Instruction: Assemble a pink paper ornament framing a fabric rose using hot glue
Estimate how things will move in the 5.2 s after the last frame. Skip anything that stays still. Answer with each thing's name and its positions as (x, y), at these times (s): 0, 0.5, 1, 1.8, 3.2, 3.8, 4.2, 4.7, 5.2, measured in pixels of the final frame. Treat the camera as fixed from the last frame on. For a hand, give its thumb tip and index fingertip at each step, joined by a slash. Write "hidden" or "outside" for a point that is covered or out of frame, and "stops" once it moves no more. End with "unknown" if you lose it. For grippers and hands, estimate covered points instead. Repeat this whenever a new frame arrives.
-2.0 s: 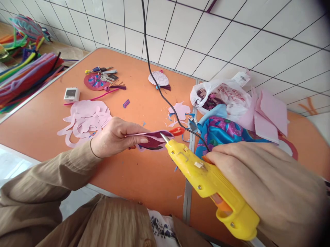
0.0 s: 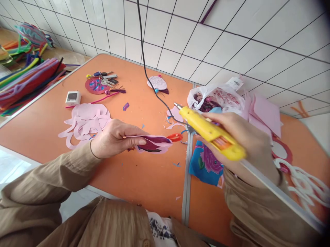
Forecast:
yellow hot glue gun: (210, 132) (164, 135) stops
pink paper ornament with fabric rose: (153, 144) (151, 159) (157, 149) (163, 154) (162, 156) (163, 158) (160, 147) (158, 143) (160, 142)
left hand: (148, 143)/(153, 142) (146, 153)/(149, 155) (156, 143)/(151, 147) (160, 153)/(163, 153) (164, 150)/(160, 155) (168, 155)/(162, 158) (164, 136)/(158, 147) (160, 132)/(152, 141) (156, 122)/(150, 141)
right hand: (201, 129)/(196, 113) (173, 137)/(161, 126) (184, 135)/(177, 122) (169, 149)/(173, 154) (173, 140)/(164, 141) (166, 144)/(164, 129) (169, 140)/(170, 114) (167, 142)/(166, 113) (170, 140)/(169, 111)

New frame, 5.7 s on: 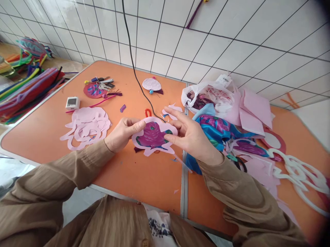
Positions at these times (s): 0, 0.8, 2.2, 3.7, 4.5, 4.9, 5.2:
left hand: (150, 123)/(149, 134) (162, 137)/(154, 140) (161, 138)/(153, 138) (156, 130)/(150, 135) (154, 128)/(149, 134) stops
right hand: (163, 136)/(161, 108) (199, 111)/(200, 134) (167, 134)/(163, 138) (162, 142)/(157, 134) (174, 145)/(159, 140) (159, 141)/(163, 134) (164, 134)/(163, 131)

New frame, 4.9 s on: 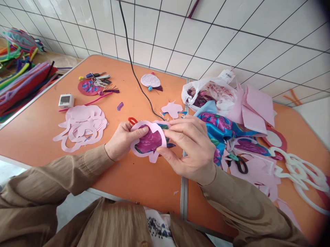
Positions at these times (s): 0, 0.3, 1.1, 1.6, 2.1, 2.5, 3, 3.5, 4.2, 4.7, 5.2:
yellow hot glue gun: (175, 127) (175, 127) (175, 127) (175, 127) (175, 127) (175, 127) (175, 127) (168, 126) (211, 99) (210, 116) (186, 151)
left hand: (154, 128)/(147, 135) (152, 126)/(147, 133) (147, 121)/(148, 132) (147, 120)/(148, 130) (146, 120)/(150, 129) (148, 123)/(151, 129) (144, 122)/(145, 135) (139, 122)/(144, 137) (142, 124)/(143, 139) stops
right hand: (158, 143)/(162, 136) (163, 135)/(162, 132) (150, 147)/(148, 137) (155, 145)/(151, 131) (151, 151)/(140, 144) (147, 155)/(138, 149) (182, 131)/(168, 123) (178, 127)/(171, 127) (196, 104)/(192, 110) (192, 128)/(188, 121) (178, 154)/(192, 155)

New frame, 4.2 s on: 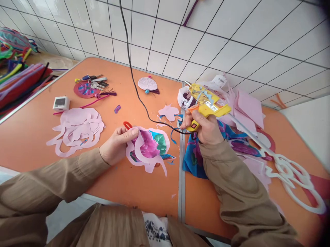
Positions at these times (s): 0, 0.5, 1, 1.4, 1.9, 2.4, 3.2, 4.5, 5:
yellow hot glue gun: (206, 104) (209, 123) (186, 157) (176, 160) (177, 158) (180, 160) (175, 162) (188, 166) (183, 165)
pink paper ornament with fabric rose: (150, 147) (146, 141) (144, 141) (144, 142) (144, 142) (144, 142) (143, 144) (145, 142) (144, 145)
left hand: (140, 128)/(140, 143) (140, 126)/(139, 140) (142, 127)/(139, 141) (143, 129)/(142, 143) (144, 129)/(142, 144) (144, 131)/(143, 141) (145, 132)/(144, 142) (143, 132)/(139, 141) (145, 134)/(143, 142)
right hand: (192, 109)/(188, 114) (188, 132)/(184, 125) (176, 157)/(189, 158) (171, 158)/(181, 161) (176, 152)/(185, 161) (181, 152)/(190, 163) (177, 151)/(189, 165) (194, 150)/(203, 167) (189, 148)/(197, 166)

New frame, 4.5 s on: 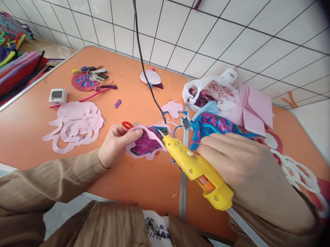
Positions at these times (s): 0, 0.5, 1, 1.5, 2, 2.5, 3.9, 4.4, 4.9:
yellow hot glue gun: (196, 169) (190, 169) (189, 173) (202, 170) (205, 170) (199, 125) (165, 131) stops
pink paper ornament with fabric rose: (147, 141) (146, 144) (147, 145) (147, 143) (148, 142) (144, 146) (152, 150) (152, 151) (153, 148)
left hand: (146, 130)/(141, 140) (148, 133)/(145, 141) (149, 136)/(151, 142) (147, 131)/(145, 140) (145, 129)/(138, 140) (132, 127)/(128, 138) (151, 137)/(149, 150) (152, 137)/(148, 150) (158, 149)/(154, 154)
right hand: (202, 151)/(211, 170) (196, 149)/(204, 169) (198, 149)/(204, 171) (208, 151)/(219, 173) (213, 151)/(221, 172) (190, 127)/(191, 121) (161, 142)/(165, 143) (161, 142)/(164, 144) (162, 140)/(167, 147)

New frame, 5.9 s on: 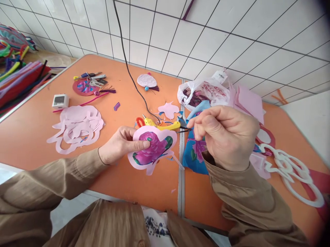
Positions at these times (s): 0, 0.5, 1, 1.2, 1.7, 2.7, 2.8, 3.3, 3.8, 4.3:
pink paper ornament with fabric rose: (152, 147) (150, 153) (150, 155) (151, 155) (150, 157) (149, 141) (150, 137) (156, 126) (157, 129) (155, 125)
left hand: (154, 144)/(149, 150) (158, 152)/(153, 154) (157, 155)/(155, 156) (156, 155)/(152, 154) (158, 158)/(152, 159) (142, 124)/(141, 141) (140, 123)/(142, 141) (146, 126)/(144, 141) (146, 130)/(143, 145) (146, 132)/(145, 134)
right hand: (200, 115)/(195, 127) (159, 146)/(159, 142) (166, 145)/(168, 152) (148, 148)/(175, 149) (150, 143)/(157, 149) (160, 131)/(170, 141) (162, 128)/(171, 139) (198, 112)/(173, 123) (215, 100)/(197, 125) (166, 122)/(172, 131)

